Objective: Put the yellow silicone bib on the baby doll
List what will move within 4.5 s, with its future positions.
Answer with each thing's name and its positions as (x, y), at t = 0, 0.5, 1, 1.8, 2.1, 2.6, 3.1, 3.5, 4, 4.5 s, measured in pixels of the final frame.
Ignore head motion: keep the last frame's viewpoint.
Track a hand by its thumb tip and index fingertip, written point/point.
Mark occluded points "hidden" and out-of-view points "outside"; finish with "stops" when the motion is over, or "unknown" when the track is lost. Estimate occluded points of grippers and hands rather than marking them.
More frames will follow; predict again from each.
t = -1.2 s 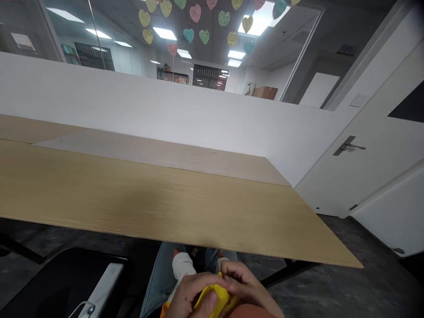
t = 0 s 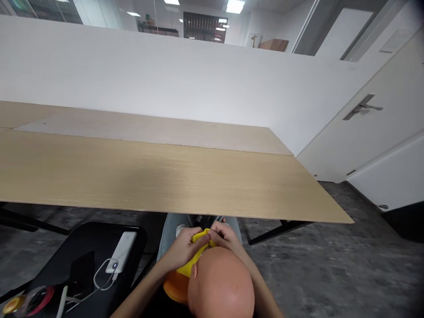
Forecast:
yellow silicone bib: (187, 266) (187, 265) (187, 264) (187, 263) (184, 265) (175, 273) (174, 281) (178, 270) (185, 247) (210, 207)
baby doll: (221, 283) (221, 283) (221, 283) (221, 283) (221, 283) (221, 283) (209, 273) (213, 263) (229, 245) (229, 169)
left hand: (211, 236)/(201, 247) (206, 235)/(207, 244) (204, 240)/(207, 243) (202, 240)/(210, 225) (200, 240)/(207, 223) (194, 245)/(200, 228) (182, 269)/(196, 234) (186, 254)/(200, 238) (201, 229)/(203, 223) (205, 159)/(205, 166)
right hand: (208, 231)/(213, 239) (212, 226)/(216, 235) (213, 226)/(215, 234) (220, 219)/(219, 226) (215, 230)/(210, 221) (223, 237)/(216, 230) (238, 260)/(234, 249) (232, 266)/(227, 243) (244, 222)/(236, 216) (238, 168)/(234, 162)

